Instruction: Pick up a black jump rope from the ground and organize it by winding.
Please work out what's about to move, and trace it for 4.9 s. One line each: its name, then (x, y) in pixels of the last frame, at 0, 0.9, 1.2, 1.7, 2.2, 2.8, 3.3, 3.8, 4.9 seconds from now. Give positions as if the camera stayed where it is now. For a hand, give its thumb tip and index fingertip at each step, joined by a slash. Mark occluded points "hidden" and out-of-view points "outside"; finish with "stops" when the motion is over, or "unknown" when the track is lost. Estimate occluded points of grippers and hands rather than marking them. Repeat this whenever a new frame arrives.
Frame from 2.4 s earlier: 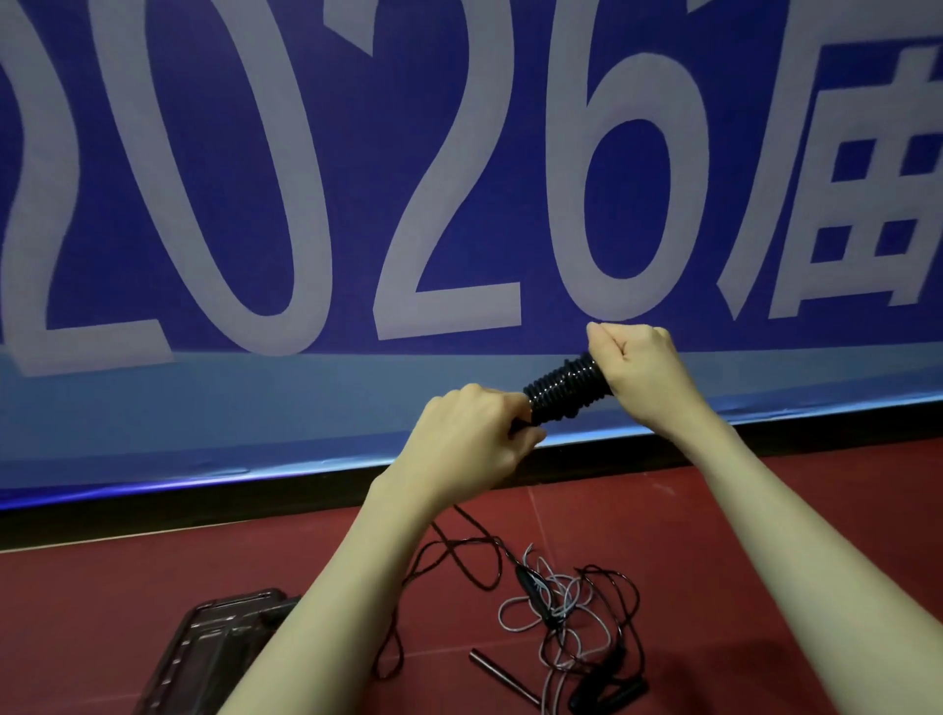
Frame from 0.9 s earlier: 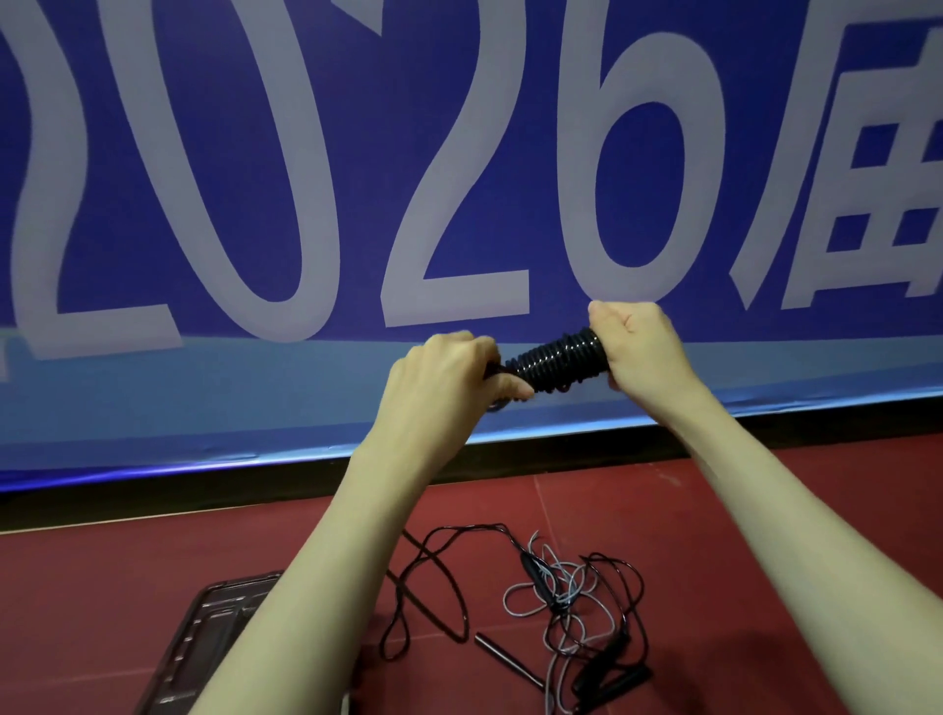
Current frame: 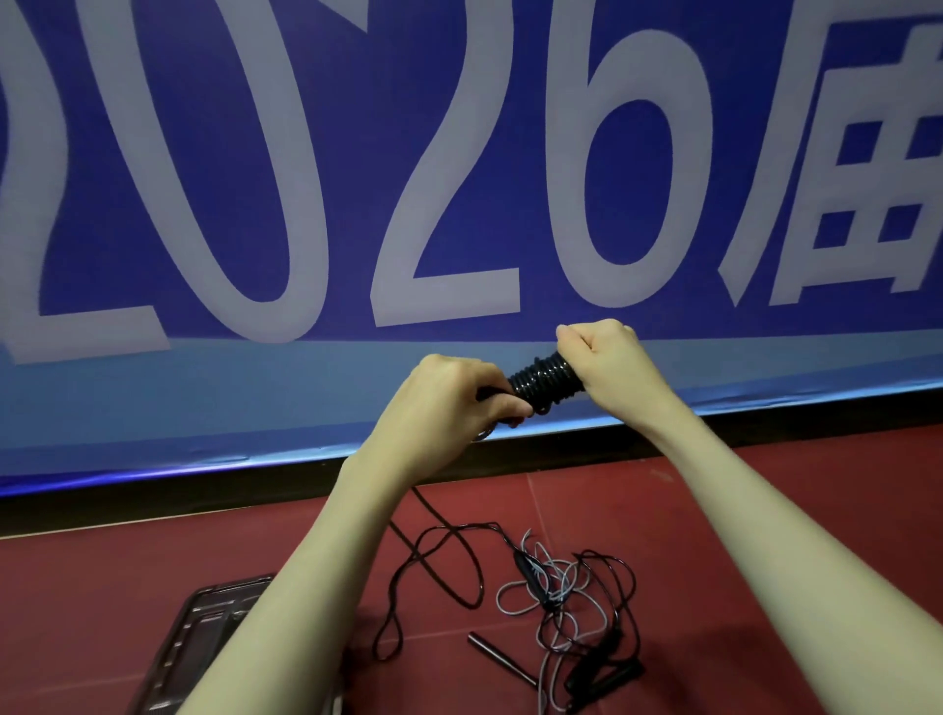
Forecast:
black jump rope: (547, 382) (539, 358) (560, 340) (586, 352) (581, 353) (567, 378) (547, 365) (565, 353) (562, 388)
left hand: (527, 404)/(511, 418) (496, 360)/(508, 382) (509, 370)/(531, 399) (539, 401)/(529, 414) (550, 401)/(534, 414) (508, 376)/(493, 403) (481, 343)/(491, 399) (534, 412)/(537, 411) (529, 366)/(492, 381)
right hand: (562, 328)/(592, 362) (560, 317)/(575, 350) (605, 322)/(617, 338) (647, 300)/(655, 351) (642, 307)/(652, 353) (588, 313)/(611, 353) (575, 329)/(592, 354) (624, 336)/(635, 354) (572, 338)/(603, 370)

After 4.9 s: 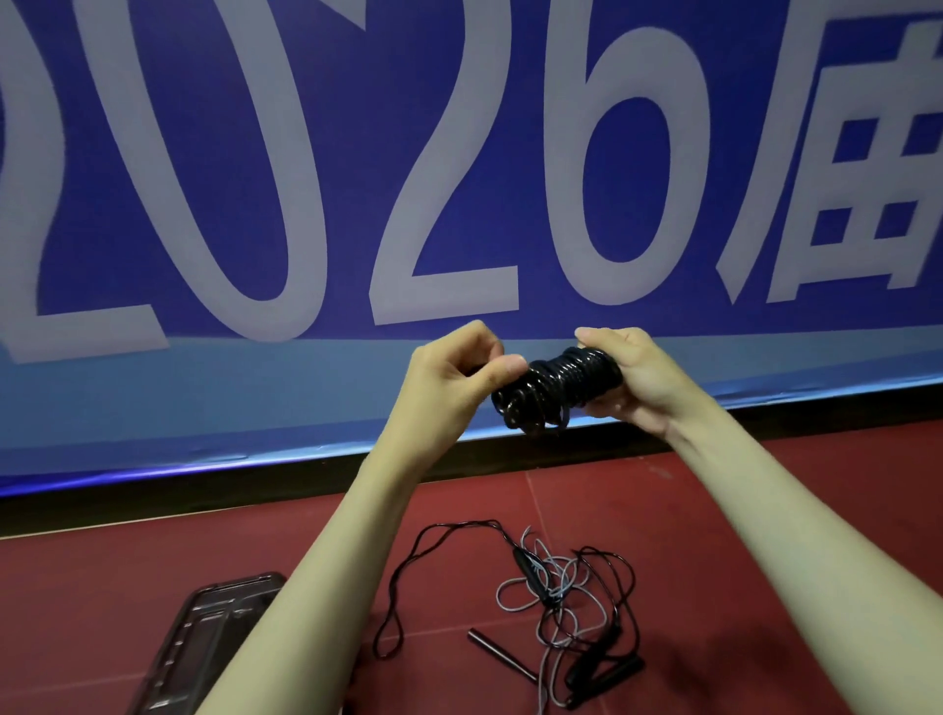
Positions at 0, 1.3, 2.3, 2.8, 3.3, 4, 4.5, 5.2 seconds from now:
black jump rope: (561, 383) (539, 334) (535, 343) (513, 363) (523, 360) (513, 348) (501, 349) (490, 372)
left hand: (529, 361)/(492, 376) (491, 314)/(498, 358) (483, 340)/(496, 365) (483, 355)/(491, 372) (481, 344)/(479, 314) (454, 320)/(451, 296) (423, 307)/(416, 287) (401, 327)/(409, 307)
right hand: (571, 334)/(602, 365) (595, 323)/(591, 344) (575, 302)/(586, 347) (529, 413)/(486, 314) (518, 404)/(500, 310) (500, 396)/(492, 295) (497, 402)/(473, 298) (490, 426)/(454, 328)

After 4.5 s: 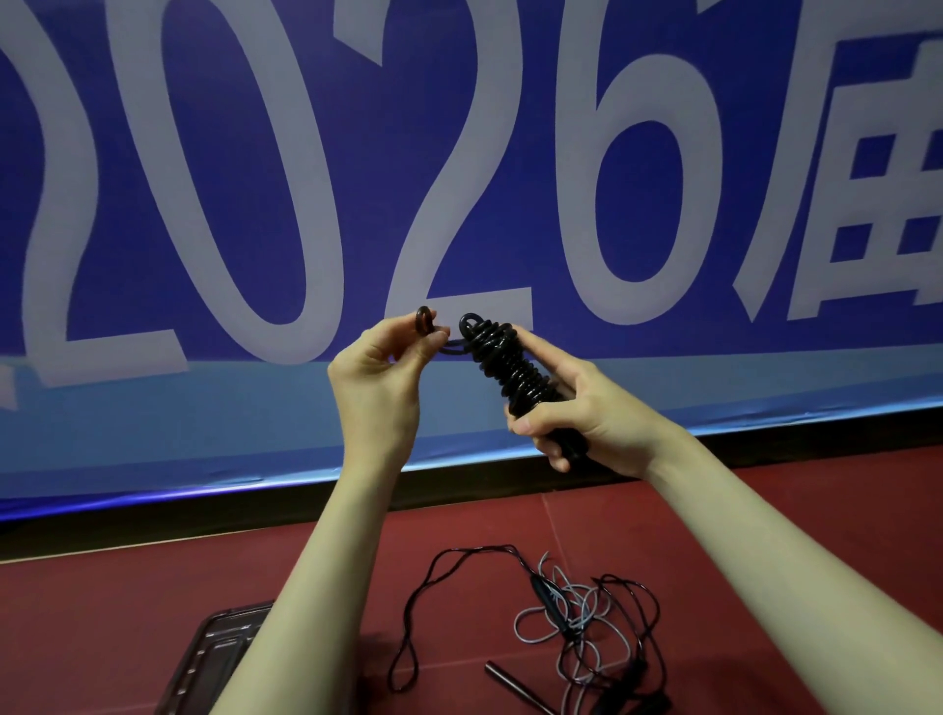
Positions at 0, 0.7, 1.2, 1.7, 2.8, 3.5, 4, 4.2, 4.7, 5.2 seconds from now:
black jump rope: (519, 376) (507, 401) (518, 399) (531, 396) (561, 389) (567, 386) (561, 391) (557, 382) (562, 401) (552, 399)
left hand: (440, 334)/(434, 315) (418, 354)/(426, 334) (421, 358)/(443, 342) (422, 376)/(461, 344) (480, 366)/(487, 350) (484, 362)/(480, 368) (493, 365)/(483, 369) (491, 347)/(490, 349) (501, 369)/(500, 362) (494, 364)/(502, 361)
right hand: (516, 431)/(491, 325) (509, 455)/(472, 356) (527, 453)/(480, 363) (541, 448)/(485, 370) (581, 442)/(503, 365) (578, 439)/(510, 353) (573, 437)/(516, 349) (567, 431)/(503, 360) (577, 449)/(505, 393) (569, 439)/(509, 365)

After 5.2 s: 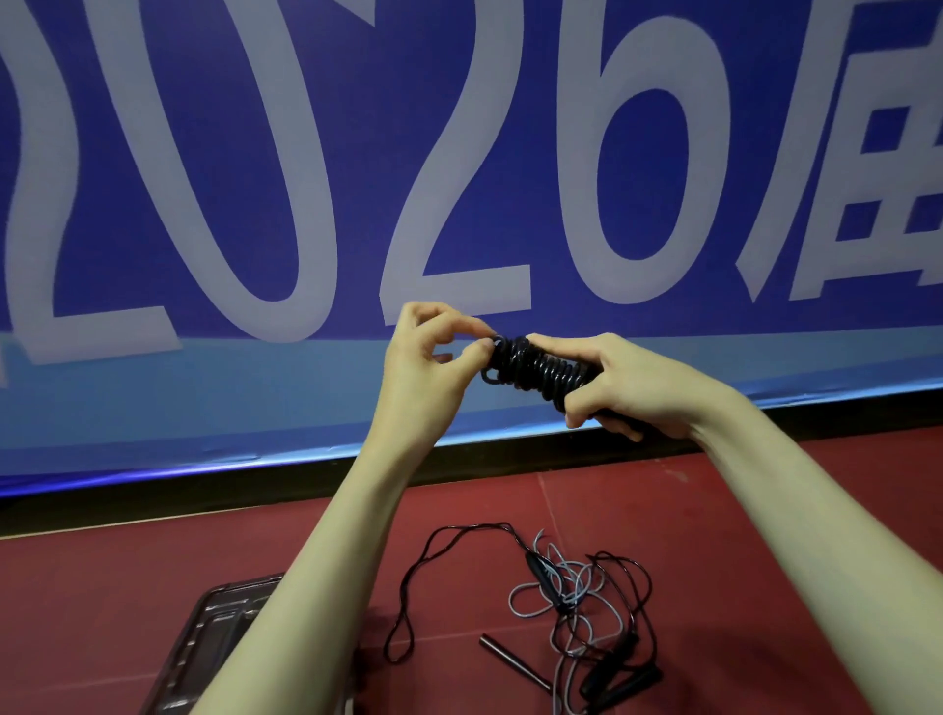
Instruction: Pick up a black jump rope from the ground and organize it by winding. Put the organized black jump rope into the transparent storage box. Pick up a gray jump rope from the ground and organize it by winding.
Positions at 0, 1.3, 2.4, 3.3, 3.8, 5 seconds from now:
black jump rope: (550, 374) (295, 578) outside outside stops
left hand: (490, 339)/(498, 336) (294, 606)/(295, 547) outside (343, 628)/(341, 635) (491, 652)/(496, 637) (464, 573)/(468, 580)
right hand: (567, 417)/(505, 342) (321, 611)/(314, 560) (317, 695)/(313, 705) (413, 606)/(401, 607) (596, 637)/(577, 629) (599, 587)/(587, 580)

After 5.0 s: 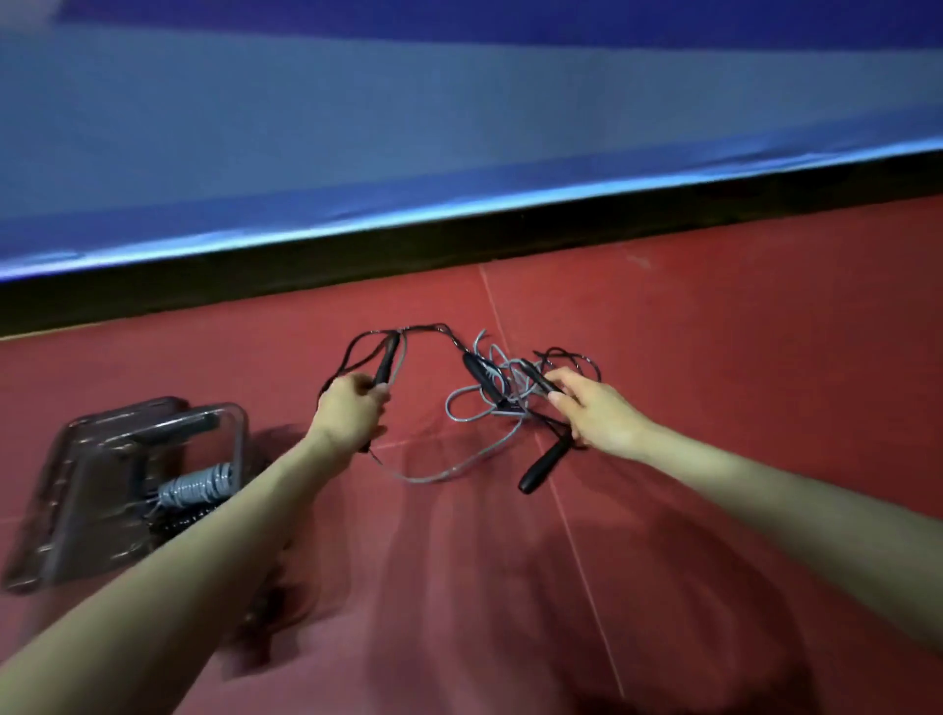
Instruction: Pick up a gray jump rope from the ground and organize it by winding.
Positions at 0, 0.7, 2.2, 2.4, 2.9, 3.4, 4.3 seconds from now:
gray jump rope with black handles: (494, 401) (493, 200) (364, 115) (398, 200) (342, 114) (371, 118) (339, 190)
black jump rope: (486, 377) (486, 377) (486, 377) (486, 377) (441, 356) (437, 431) (444, 432)
left hand: (382, 390)/(387, 397) outside (457, 239)/(468, 220) (425, 409)/(429, 417) outside/(206, 20) outside outside
right hand: (553, 395)/(538, 388) outside outside outside (567, 199)/(594, 177) (445, 326)/(448, 318) (497, 346)/(492, 319)

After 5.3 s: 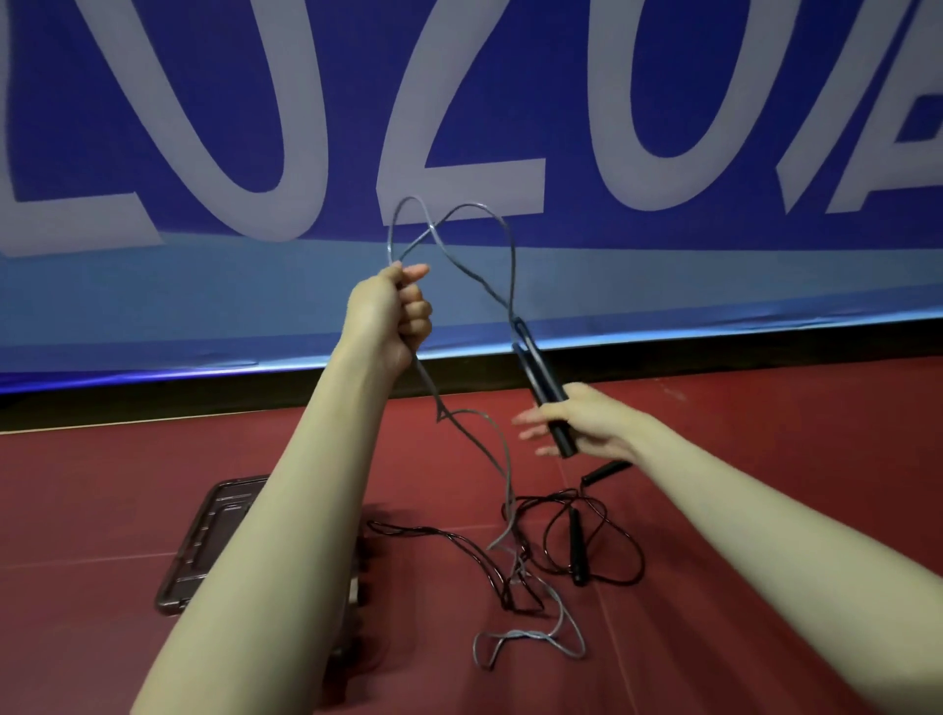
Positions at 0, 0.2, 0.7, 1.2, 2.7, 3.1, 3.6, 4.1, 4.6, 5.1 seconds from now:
gray jump rope with black handles: (449, 391) (444, 394) (527, 362) (542, 372) (489, 297) (502, 266) (530, 247) (566, 318) (517, 315) (484, 298)
left hand: (401, 271)/(425, 272) (380, 273)/(396, 265) (466, 450)/(484, 439) (532, 493)/(532, 496) (483, 233)/(498, 224) (460, 224)/(488, 232) (521, 257)/(533, 300) (535, 345)/(511, 353) (514, 242)/(507, 195) (445, 242)/(430, 288)
right hand: (522, 424)/(526, 415) (501, 464)/(498, 462) (526, 315)/(549, 307) (569, 260)/(582, 252) (548, 322)/(551, 335) (540, 319)/(553, 343) (590, 227)/(595, 253) (610, 233)/(615, 257) (523, 340)/(537, 330) (532, 306)/(500, 237)

